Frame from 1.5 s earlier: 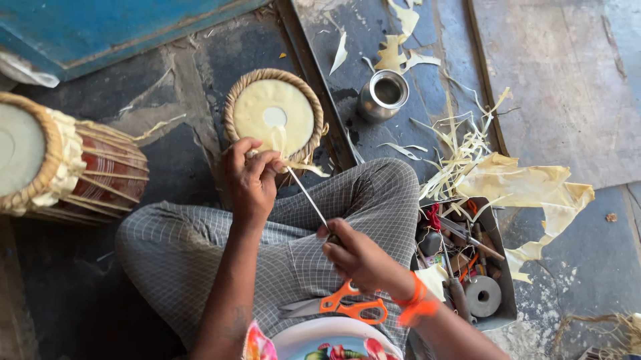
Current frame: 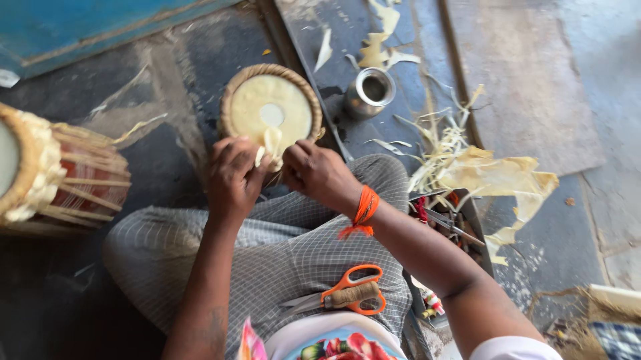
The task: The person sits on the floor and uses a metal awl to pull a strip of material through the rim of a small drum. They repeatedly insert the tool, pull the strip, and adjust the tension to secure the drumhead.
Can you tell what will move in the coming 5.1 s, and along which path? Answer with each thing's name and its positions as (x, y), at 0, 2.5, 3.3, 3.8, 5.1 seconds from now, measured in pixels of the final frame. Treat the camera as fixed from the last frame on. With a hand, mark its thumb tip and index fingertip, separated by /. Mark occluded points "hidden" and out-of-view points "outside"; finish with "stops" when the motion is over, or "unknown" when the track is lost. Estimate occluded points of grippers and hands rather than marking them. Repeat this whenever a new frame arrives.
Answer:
small wooden drum: (270, 120) hidden (254, 112) (254, 112) (264, 129)
pale hide lacing strip: (270, 143) (249, 170) (264, 172) (270, 169) (274, 166)
right hand: (286, 174)/(293, 166) (264, 181)/(254, 186) (271, 176)/(256, 179) (273, 175)/(270, 181) (293, 171)/(281, 184)

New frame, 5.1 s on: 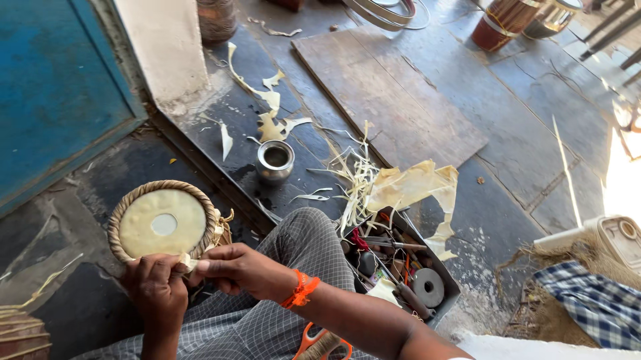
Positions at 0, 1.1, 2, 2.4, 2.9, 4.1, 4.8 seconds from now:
small wooden drum: (168, 230) (140, 240) (141, 221) (132, 215) (129, 207) stops
metal awl with wooden handle: (319, 347) outside (249, 223) (242, 226) (219, 222) (195, 218) (184, 230)
pale hide lacing strip: (187, 263) (124, 215) (158, 142) (141, 135) (120, 145) (77, 148) (64, 138)
left hand: (180, 261)/(178, 261) (131, 217)/(121, 229) (134, 194)/(130, 187) (129, 188)/(125, 182) (118, 184)/(112, 176) (131, 187)/(90, 191) (120, 190)/(80, 196)
right hand: (202, 263)/(196, 280) (308, 359)/(293, 341) (251, 250)/(241, 223) (240, 253)/(227, 221) (223, 246)/(210, 213) (202, 236)/(196, 209) (200, 233)/(188, 223)

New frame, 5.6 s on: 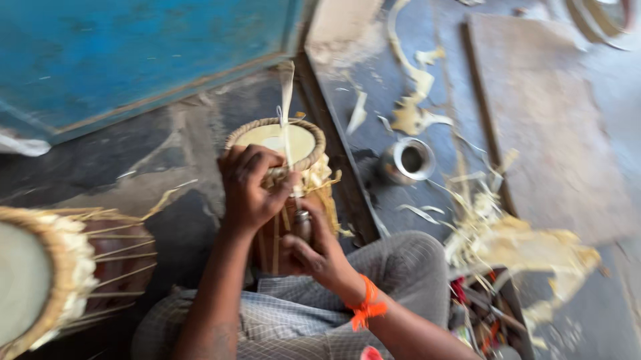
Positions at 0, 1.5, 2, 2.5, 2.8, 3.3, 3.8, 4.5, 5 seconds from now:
small wooden drum: (285, 190) (294, 238) (299, 220) (296, 218) (287, 210) (286, 218) (276, 208) (280, 215) (283, 212)
metal awl with wooden handle: (301, 208) (338, 302) (338, 302) (338, 302) (338, 302) (338, 302) (338, 302) (320, 274) (306, 267)
pale hide lacing strip: (286, 110) (314, 184) (310, 193) (299, 203) (293, 202) (300, 204) (283, 192) (266, 190) (265, 193)
left hand: (297, 176)/(275, 171) (306, 255)/(320, 255) (308, 240)/(309, 240) (303, 245)/(299, 243) (277, 239)/(280, 238) (287, 241)/(278, 235) (276, 232)/(263, 231) (271, 236)/(256, 238) (263, 241)/(253, 233)
right hand: (289, 231)/(295, 200) (349, 261)/(333, 268) (315, 264)/(308, 264) (323, 246)/(304, 252) (319, 271)/(311, 273) (333, 259)/(332, 247) (310, 259)/(314, 248) (307, 294)/(307, 273) (297, 292)/(290, 267)

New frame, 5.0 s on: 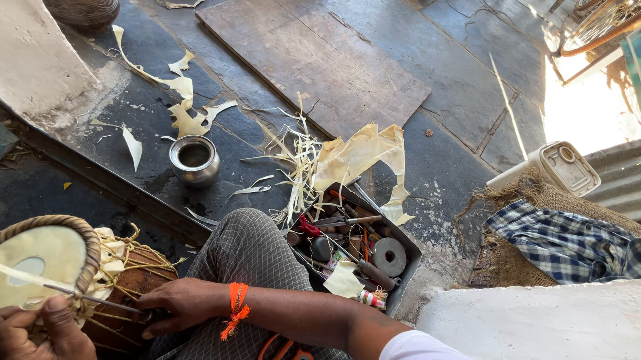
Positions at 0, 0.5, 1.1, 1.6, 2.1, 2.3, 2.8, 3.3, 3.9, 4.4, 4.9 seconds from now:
small wooden drum: (75, 280) (46, 273) (33, 279) (29, 277) (41, 249) (52, 257) (33, 277) (37, 279) (31, 275) (33, 280) (49, 283)
metal awl with wooden handle: (130, 310) (132, 308) (121, 297) (121, 296) (83, 262) (132, 307) outside stops
pale hide lacing strip: (30, 278) (13, 259) (5, 246) outside outside outside (71, 236) (87, 234) (108, 240) (108, 242) (85, 253)
left hand: (61, 320)/(52, 320) (49, 288)/(42, 308) (41, 274)/(38, 294) (63, 271)/(29, 271) outside outside (84, 286)/(64, 290) (89, 287)/(68, 278) (92, 285)/(79, 284) (94, 286)/(72, 280) (88, 288)/(81, 291)
right hand: (148, 337)/(140, 319) (145, 330)/(135, 310) (139, 330)/(149, 304) (132, 320)/(137, 297) (113, 286)/(102, 270) (174, 322)/(161, 314) (181, 304)/(166, 305) (112, 286)/(122, 275) (116, 281)/(114, 271) (122, 290)/(125, 279) (132, 309)/(139, 297)

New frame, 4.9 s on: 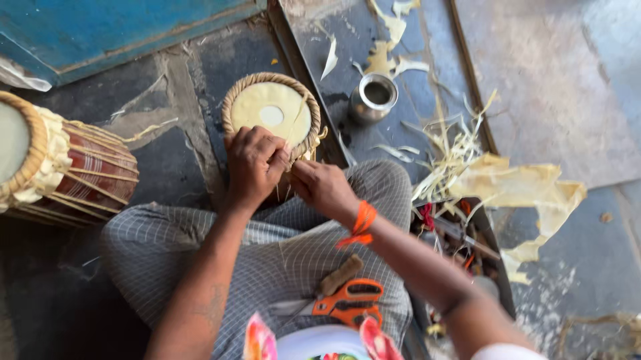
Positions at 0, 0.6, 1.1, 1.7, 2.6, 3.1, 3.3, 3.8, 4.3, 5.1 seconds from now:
small wooden drum: (272, 125) (269, 129) (267, 120) (268, 115) (266, 105) (266, 103) (268, 103) (274, 103) (272, 106) (272, 114)
metal awl with wooden handle: (335, 281) (362, 256) (351, 119) (298, 120) (363, 152) (369, 143) (378, 147) (390, 148) (392, 168) (354, 219)
pale hide lacing strip: (298, 120) (279, 121) (278, 149) stops
left hand: (289, 145)/(283, 144) (280, 143)/(274, 144) (267, 123)/(262, 125) (270, 120)/(264, 124) (269, 116)/(261, 118) (268, 116)/(260, 119) (267, 117)/(260, 120) (271, 119)/(264, 120) (270, 120)/(262, 123) (266, 118)/(261, 125)
right hand: (293, 180)/(303, 176) (377, 258)/(364, 237) (465, 104)/(472, 57) (411, 133)/(369, 114) (406, 195)/(361, 158) (407, 171)/(378, 144) (416, 175)/(388, 149) (433, 172)/(402, 149) (427, 189)/(402, 162) (368, 234)/(358, 219)

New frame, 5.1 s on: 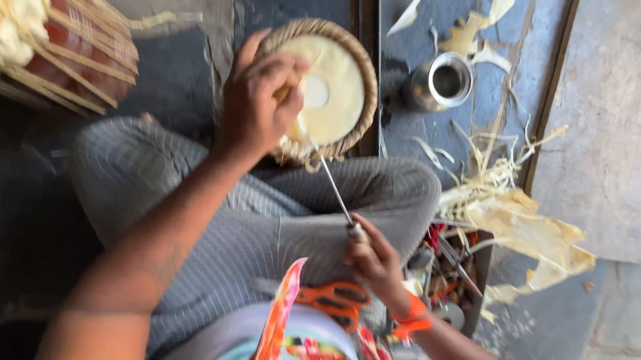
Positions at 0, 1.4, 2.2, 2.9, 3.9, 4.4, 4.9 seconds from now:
small wooden drum: (312, 92) (303, 111) (308, 109) (314, 109) stops
metal awl with wooden handle: (351, 222) (322, 253) (310, 217) (317, 219) (329, 255) (319, 225) (313, 218)
pale hide lacing strip: (302, 125) (316, 183) (294, 127) (290, 133) (330, 178) (299, 132) (291, 125)
left hand: (299, 83)/(291, 90) (336, 216)/(334, 207) (308, 139)/(292, 146) (311, 147)/(291, 155) (345, 204)/(339, 192) (314, 142)/(297, 145) (309, 132)/(296, 141)
right hand: (359, 246)/(354, 221) (340, 223)/(330, 191) (294, 230)/(299, 200) (308, 219)/(325, 188) (361, 204)/(360, 207) (310, 224)/(304, 207) (302, 215)/(294, 205)

